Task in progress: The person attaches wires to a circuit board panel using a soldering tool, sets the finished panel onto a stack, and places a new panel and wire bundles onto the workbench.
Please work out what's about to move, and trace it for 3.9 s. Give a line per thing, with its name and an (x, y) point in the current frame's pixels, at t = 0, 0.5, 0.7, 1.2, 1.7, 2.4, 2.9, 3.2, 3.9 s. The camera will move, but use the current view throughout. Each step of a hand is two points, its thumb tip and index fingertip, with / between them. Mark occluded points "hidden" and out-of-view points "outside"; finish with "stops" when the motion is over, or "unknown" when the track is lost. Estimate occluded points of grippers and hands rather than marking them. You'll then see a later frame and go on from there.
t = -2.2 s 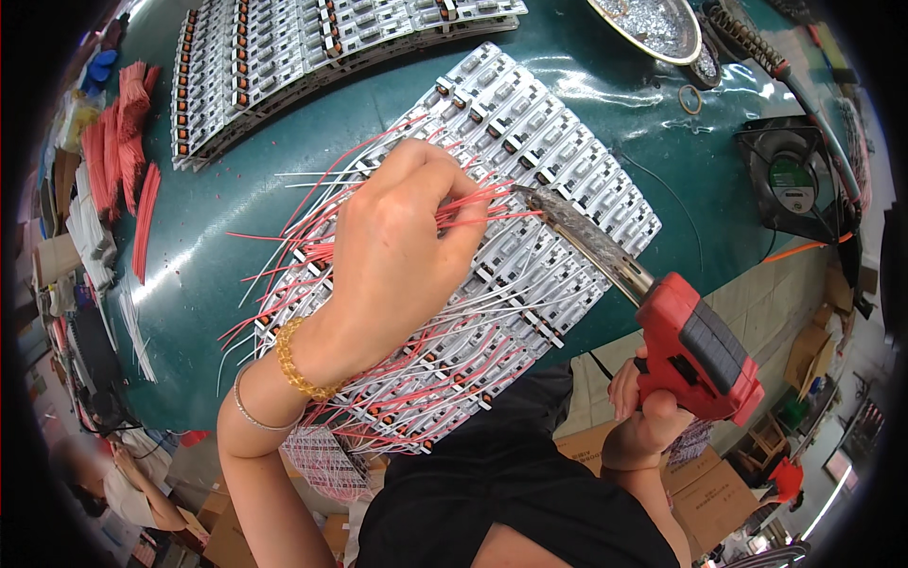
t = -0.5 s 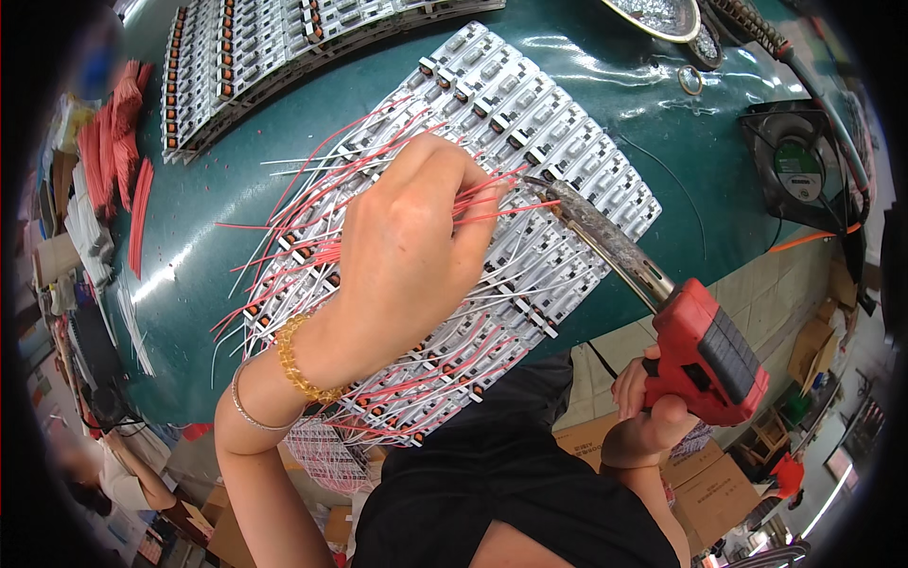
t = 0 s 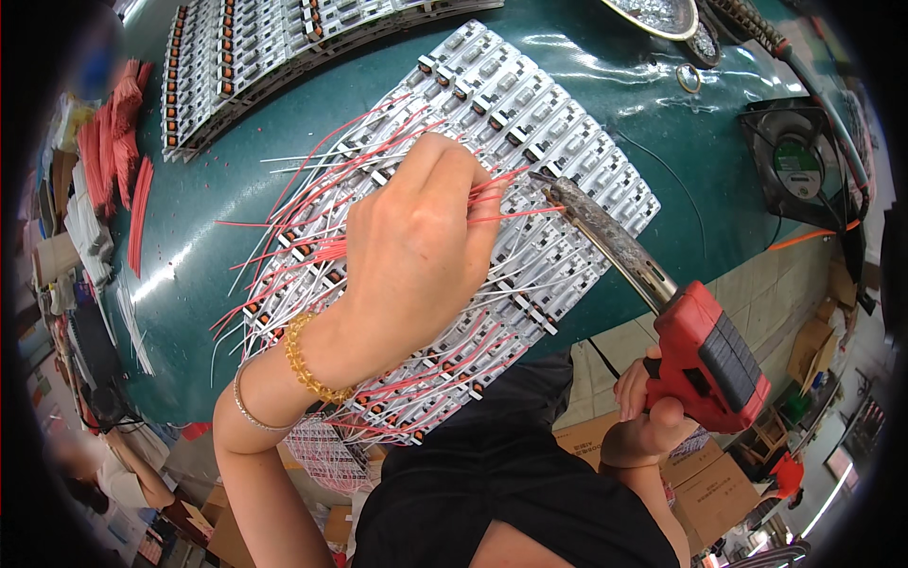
red soldering gun: (692, 338) (704, 345) (695, 335) (670, 331) (687, 341) (692, 349) (693, 351) (687, 346) (694, 361)
small handful of red wires: (475, 199) (462, 177) (469, 187) (462, 190) (470, 176) (493, 199) (492, 202) (494, 200) (499, 220)
left hand: (487, 194)/(472, 191) (477, 181)/(459, 176) (479, 192)/(462, 186) (477, 195)/(458, 189) (465, 184)/(454, 181) (502, 207)/(481, 208) (498, 210)/(483, 207) (498, 211)/(484, 207) (509, 227)/(493, 224)
right hand: (689, 399)/(652, 344) (692, 425)/(658, 326) (672, 419)/(649, 326) (626, 408)/(642, 343) (661, 415)/(647, 332) (673, 428)/(644, 342) (673, 424)/(648, 350) (679, 407)/(644, 341) (674, 435)/(647, 351)

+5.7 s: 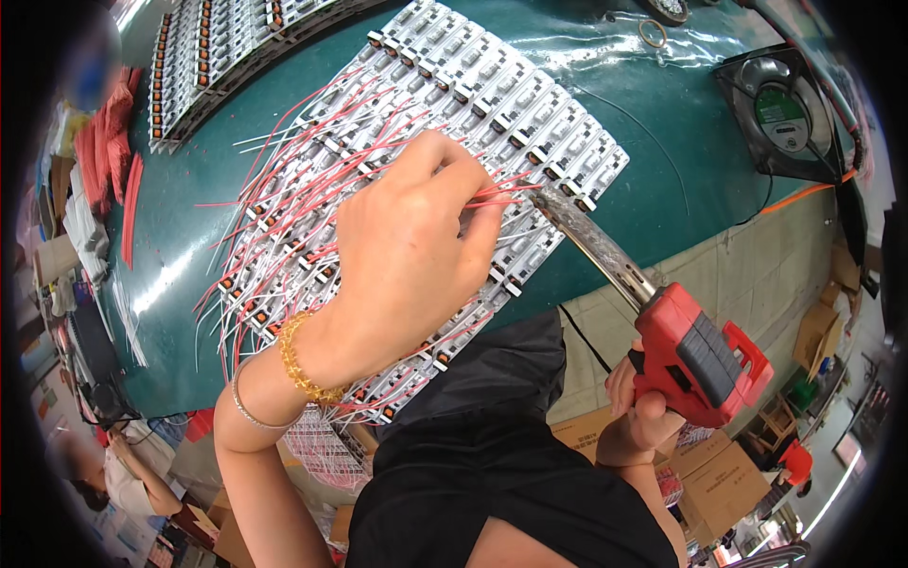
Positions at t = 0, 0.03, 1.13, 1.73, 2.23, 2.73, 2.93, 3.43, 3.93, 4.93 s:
red soldering gun: (677, 337) (677, 336) (757, 382) (706, 356) (703, 359) (699, 352) (686, 346) (696, 354) (700, 369) (696, 369)
small handful of red wires: (480, 197) (478, 197) (439, 175) (506, 203) (510, 209) (507, 206) (510, 206) (507, 203) (537, 223) (531, 227)
left hand: (491, 202)/(473, 197) (491, 202)/(473, 196) (454, 176)/(450, 165) (504, 209)/(488, 207) (507, 211)/(489, 210) (505, 211)/(490, 209) (508, 209)/(492, 208) (507, 211)/(487, 212) (525, 229)/(519, 232) (529, 227)/(513, 230)
right hand: (656, 408)/(647, 337) (647, 405)/(647, 336) (709, 461)/(712, 334) (683, 429)/(659, 338) (682, 427)/(649, 361) (677, 425)/(651, 338) (667, 421)/(643, 345) (674, 429)/(650, 339) (681, 439)/(654, 347) (676, 438)/(651, 348)

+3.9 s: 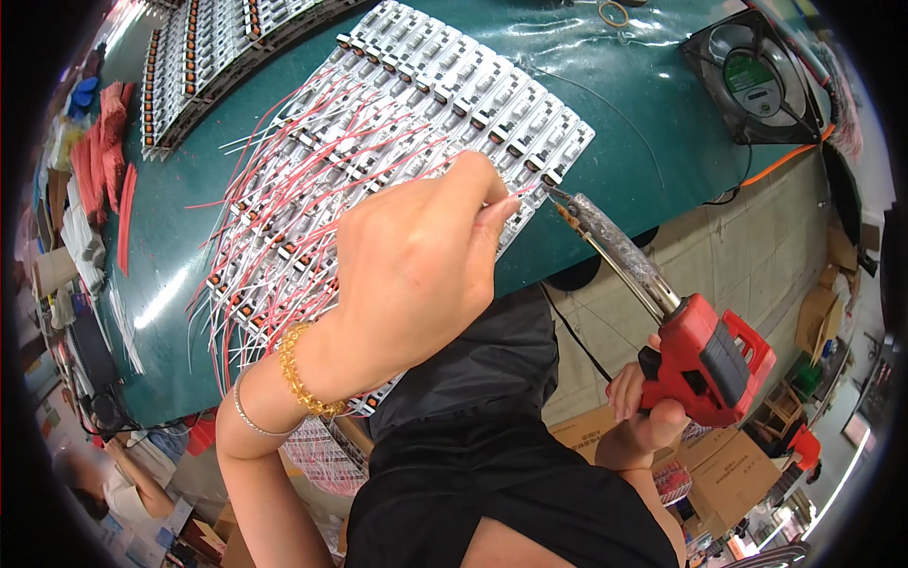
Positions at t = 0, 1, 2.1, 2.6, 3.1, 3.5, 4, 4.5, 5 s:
red soldering gun: (691, 345) (686, 345) (670, 354) (684, 357) (687, 365) (695, 353) (707, 343) (707, 340) (733, 329)
left hand: (493, 208)/(485, 210) (499, 207)/(482, 211) (506, 218)/(504, 221) unknown
right hand: (677, 418)/(643, 327) (671, 417)/(639, 328) (638, 410)/(627, 363) (663, 422)/(638, 336) (644, 410)/(637, 348) (667, 417)/(641, 327) (679, 402)/(658, 321) (681, 398)/(661, 318) (675, 359)/(690, 293)

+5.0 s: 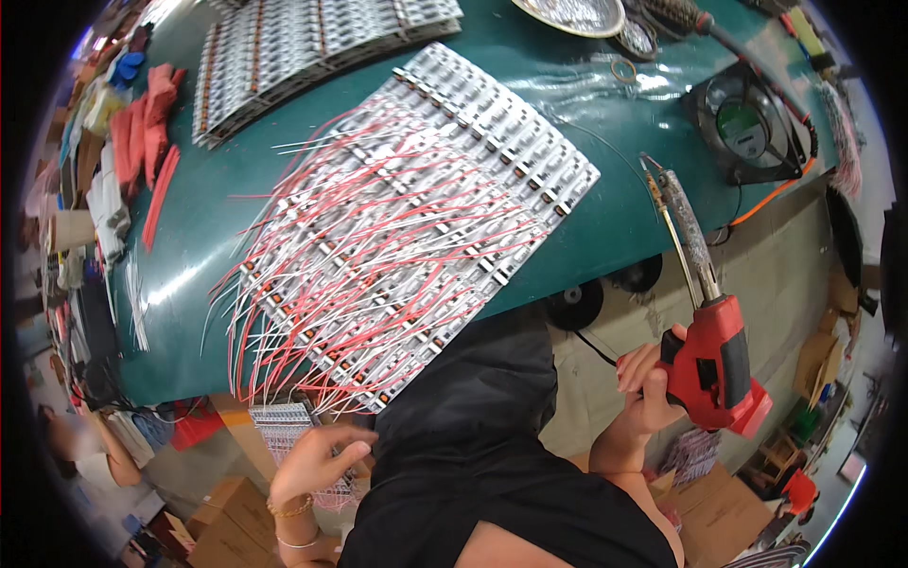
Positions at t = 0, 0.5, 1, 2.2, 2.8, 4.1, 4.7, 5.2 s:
red soldering gun: (712, 344) (760, 140) outside (439, 74) (554, 244) (541, 236) (580, 241) (501, 204)
circuit board panel with red and white wires: (414, 230) (350, 262) (204, 365) (243, 541) (242, 454) stops
bare circuit board panel: (315, 45) (315, 45) (315, 45) (250, 90) (390, 199) (421, 192) stops
thick bundle of red wires: (162, 95) (162, 95) (162, 95) (162, 95) (162, 95) (185, 88) (136, 84) (371, 239)
left hand: (369, 459)/(369, 438) (314, 401)/(300, 381) (180, 464)/(154, 449) (323, 539)/(319, 538) (345, 513)/(347, 519) (177, 64)/(164, 80) (108, 79)/(131, 67) (399, 254)/(405, 197)
right hand: (660, 369)/(675, 315) (677, 215)/(716, 189) (424, 21)/outside (456, 69)/(436, 13) (561, 241)/(582, 213) (526, 249)/(569, 215) (559, 240)/(596, 216) (447, 243)/(468, 209)

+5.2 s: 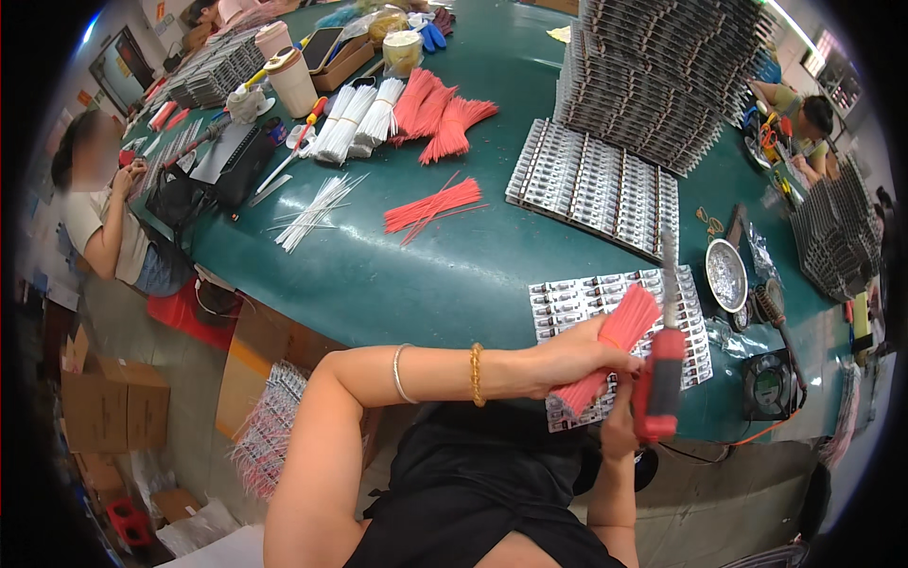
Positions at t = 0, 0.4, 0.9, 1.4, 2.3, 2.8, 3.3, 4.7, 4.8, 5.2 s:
red soldering gun: (663, 369) (636, 357) (774, 246) (762, 229) (730, 341) (752, 373) (670, 349) (774, 228) (780, 235) (744, 291)
thick bundle of red wires: (607, 348) (600, 354) (454, 207) (444, 196) (438, 211) stops
thick bundle of white wires: (333, 122) (333, 122) (333, 122) (333, 122) (341, 114) (290, 102) (591, 327) (312, 208) (315, 210) (314, 219)
left hand: (631, 365)/(630, 339) (622, 375)/(638, 345) (430, 239)/(454, 184) (444, 224)/(442, 177) (358, 125)/(343, 118) (287, 91)/(308, 91) (598, 363)/(609, 330) (299, 229)/(299, 199) (302, 228)/(298, 198) (427, 109)/(416, 91)
right hand: (621, 374)/(644, 363) (620, 369)/(634, 358) (754, 261)/(771, 259) (739, 247)/(754, 238) (697, 353)/(705, 339) (716, 377)/(731, 358) (613, 354)/(623, 336) (755, 233)/(775, 233) (759, 248)/(776, 247) (710, 302)/(723, 283)

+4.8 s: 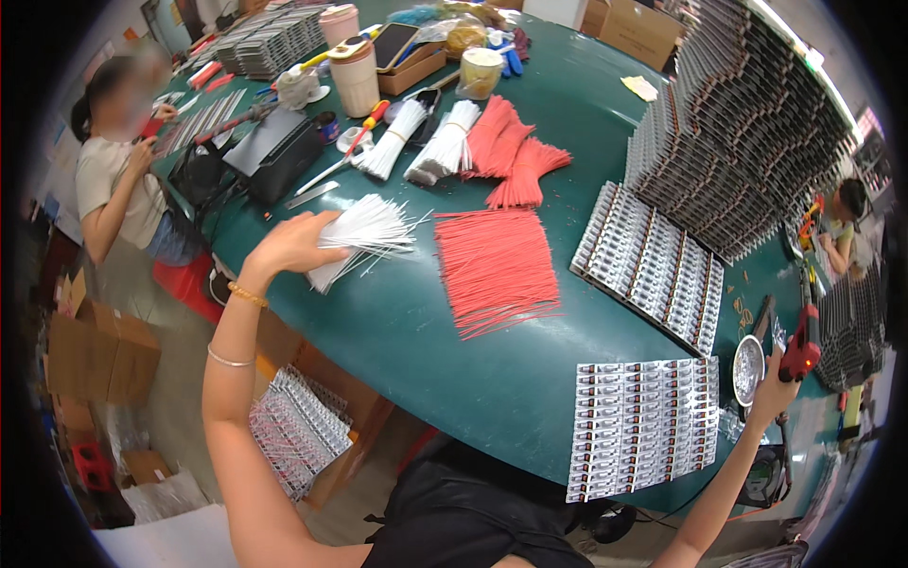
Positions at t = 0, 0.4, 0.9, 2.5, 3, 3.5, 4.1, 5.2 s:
red soldering gun: (802, 341) (761, 395) (757, 415) (747, 390) (749, 395) (750, 399) (756, 404) (725, 460)
left hand: (340, 251)/(339, 213) (496, 145)/(487, 123) (463, 123)/(456, 109) unknown
right hand: (781, 351)/(794, 350) (729, 401)/(744, 384) (729, 409)/(739, 396) (719, 395)/(727, 386) (716, 401)/(723, 396) (719, 403)/(723, 398) (723, 415)/(736, 403) (700, 463)/(724, 464)

